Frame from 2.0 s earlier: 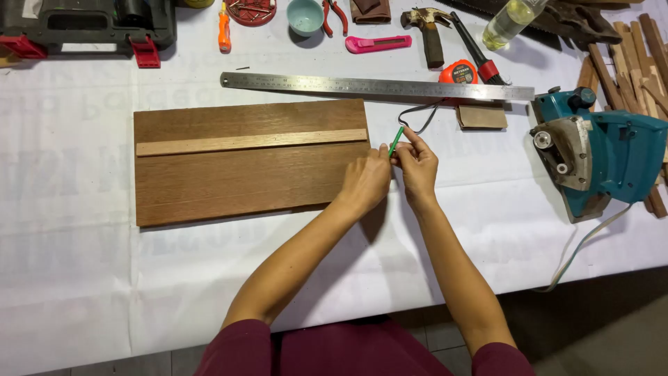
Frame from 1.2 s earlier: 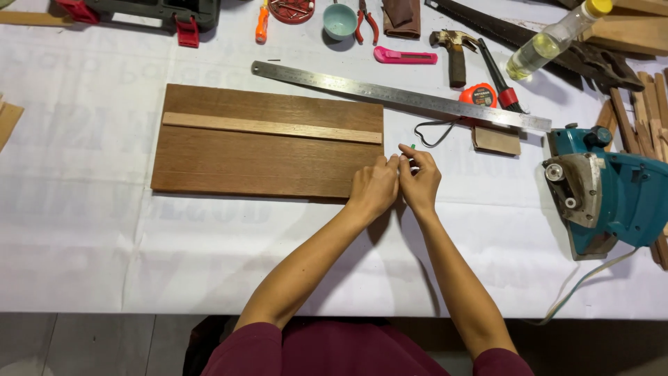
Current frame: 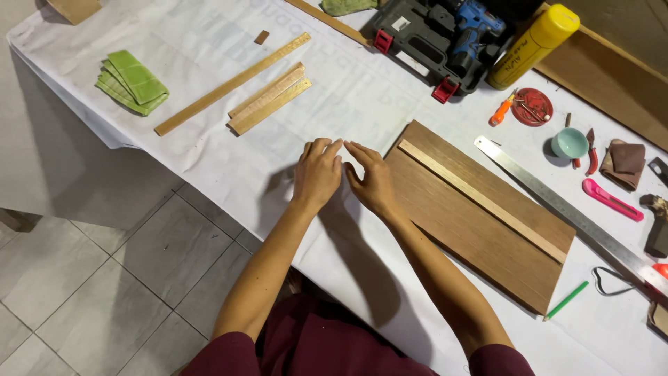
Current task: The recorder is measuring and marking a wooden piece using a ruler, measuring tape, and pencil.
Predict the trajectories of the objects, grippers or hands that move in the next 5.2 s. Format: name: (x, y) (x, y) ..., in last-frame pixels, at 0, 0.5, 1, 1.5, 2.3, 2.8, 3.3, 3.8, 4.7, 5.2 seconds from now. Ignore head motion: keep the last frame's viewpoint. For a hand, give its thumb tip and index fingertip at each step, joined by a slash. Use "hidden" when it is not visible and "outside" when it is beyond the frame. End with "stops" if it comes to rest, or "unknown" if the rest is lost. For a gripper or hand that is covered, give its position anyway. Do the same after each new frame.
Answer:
short light wooden strip: (272, 108) (272, 108) (291, 85) (308, 88) (494, 195) (541, 246) stops
left hand: (340, 158)/(341, 140) (290, 130)/(285, 114) (293, 129)/(293, 122) (311, 133)/(304, 110) (453, 217)/(455, 189) (484, 251)/(490, 223) (479, 253)/(484, 227) (476, 253)/(484, 227) (476, 262)/(480, 228) (478, 261)/(481, 230)
right hand: (348, 167)/(347, 142) (304, 138)/(302, 113) (306, 141)/(295, 116) (317, 131)/(319, 111) (458, 205)/(475, 190) (484, 242)/(499, 225) (483, 244)/(493, 228) stops

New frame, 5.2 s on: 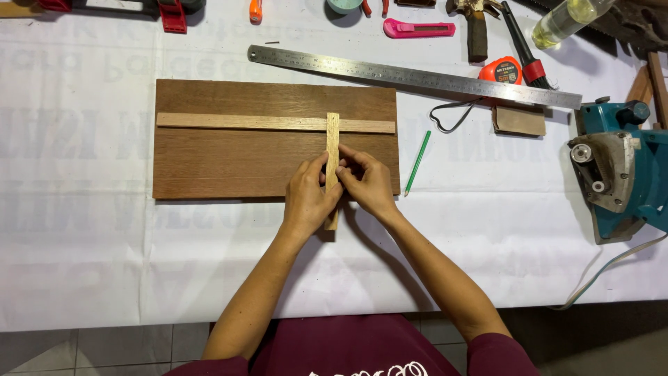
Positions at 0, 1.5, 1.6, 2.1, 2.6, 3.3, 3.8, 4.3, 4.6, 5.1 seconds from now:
short light wooden strip: (332, 171) (334, 173) (333, 173) (330, 171) (330, 173) (330, 173) (330, 172) (330, 175) (332, 175) (345, 188)
left hand: (339, 186)/(324, 154) (339, 184)/(322, 147) (340, 181)/(327, 143) (340, 179)/(322, 145) (339, 181)/(326, 146) (338, 182)/(325, 148) (336, 182)/(326, 145) (338, 177)/(324, 138) (332, 161)/(325, 127) (317, 54)/(313, 41)
right hand: (340, 169)/(340, 144) (339, 174)/(341, 137) (338, 174)/(341, 138) (337, 173)/(345, 137) (337, 174)/(339, 136) (337, 176)/(338, 138) (337, 175)/(338, 138) (338, 176)/(338, 139) (345, 167)/(344, 130) (325, 70)/(320, 37)

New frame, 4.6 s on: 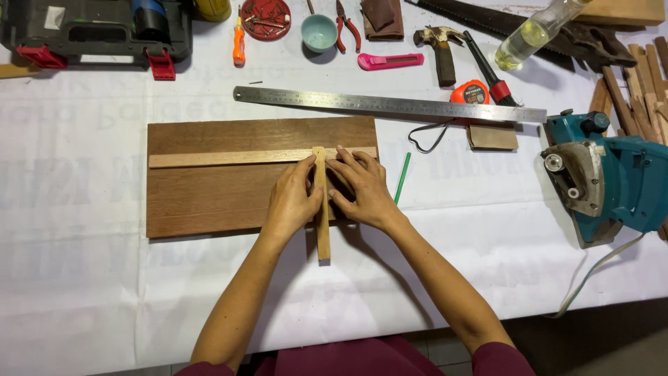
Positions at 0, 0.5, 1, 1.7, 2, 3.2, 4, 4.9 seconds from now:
short light wooden strip: (322, 202) (337, 216) stops
claw hammer: (441, 52) (441, 52) (441, 52) (441, 52) (441, 52) (441, 52) (441, 52) (482, 74)
small metal nail: hidden hidden hidden hidden hidden (324, 95) (446, 143) hidden
left hand: (319, 190)/(310, 158) (297, 92)/(293, 80) (273, 19)/(274, 14) (278, 18)/(270, 10) (283, 28)/(269, 13) (330, 100)/(322, 84) (438, 139)/(435, 135) (495, 84)/(471, 59)
right hand: (332, 195)/(328, 160) (306, 106)/(299, 77) (302, 30)/(289, 9) (299, 33)/(284, 15) (302, 38)/(286, 22) (332, 100)/(329, 96) (451, 150)/(448, 144) (498, 82)/(491, 84)

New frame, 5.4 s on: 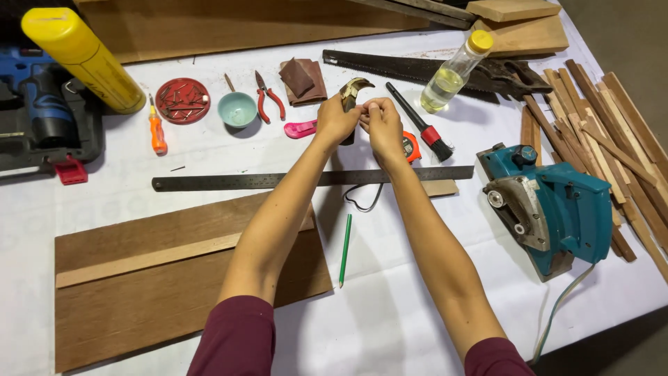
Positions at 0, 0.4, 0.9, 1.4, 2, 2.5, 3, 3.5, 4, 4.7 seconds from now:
claw hammer: (350, 102) (279, 127) (180, 224) (183, 244) (182, 241) (175, 243) (179, 239) (179, 237) (191, 235) (199, 228)
small metal nail: hidden (286, 146) (198, 233) (197, 244) (195, 241) (195, 240) (195, 239) (196, 234) (205, 229) (205, 231)
left hand: (358, 106)/(347, 103) (278, 142)/(281, 138) (180, 251)/(169, 226) (181, 265)/(171, 245) (178, 263)/(175, 246) (171, 264)/(167, 247) (173, 263)/(168, 246) (174, 261)/(171, 242) (202, 257)/(171, 248) (204, 253)/(182, 238)
right hand: (373, 104)/(366, 104) (298, 145)/(291, 145) (204, 235)/(200, 232) (203, 246)/(201, 241) (202, 244)/(198, 240) (204, 244)/(200, 240) (203, 242)/(199, 238) (204, 238)/(200, 234) (209, 230)/(207, 226) (209, 231)/(208, 228)

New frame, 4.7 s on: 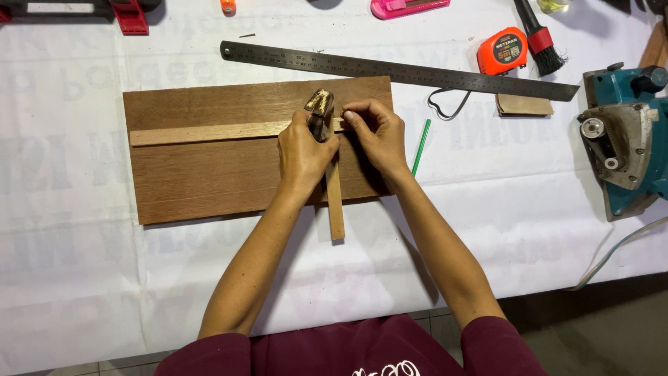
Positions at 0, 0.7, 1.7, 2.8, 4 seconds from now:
small metal nail: (342, 114) (332, 113) (331, 116) (334, 115) (332, 123)
left hand: (334, 138)/(311, 117) (334, 134)/(315, 121) (335, 137)/(315, 124) (333, 142)/(320, 138) (338, 145)/(319, 141)
right hand: (347, 115)/(345, 111) (337, 118)/(334, 113) (337, 121)/(334, 115) (339, 118)/(336, 114) (336, 126)/(337, 119)

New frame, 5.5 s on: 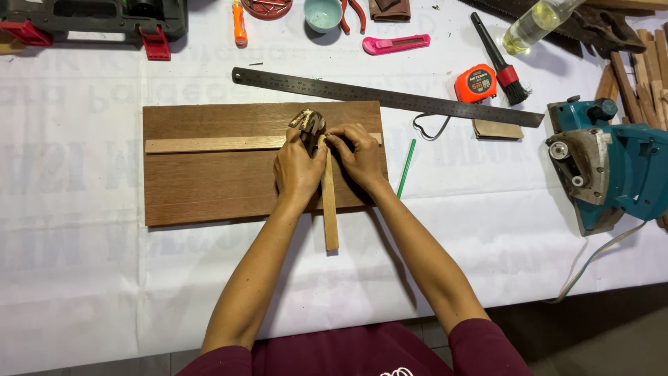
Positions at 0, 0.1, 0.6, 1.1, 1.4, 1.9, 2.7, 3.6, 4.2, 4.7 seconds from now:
claw hammer: (310, 128) (310, 128) (314, 125) (321, 122) stops
left hand: (324, 149)/(303, 136) (323, 149)/(304, 136) (318, 142)/(304, 124) (320, 140)/(309, 121) (323, 139)/(311, 122) (323, 142)/(310, 124) stops
right hand: (329, 139)/(329, 136) (329, 138)/(329, 135) (330, 134)/(331, 128) (332, 135)/(332, 130) (332, 137)/(332, 131) (332, 136)/(331, 132) (331, 136)/(331, 131) (333, 148)/(332, 134) (325, 155)/(332, 133) (331, 144)/(330, 134)

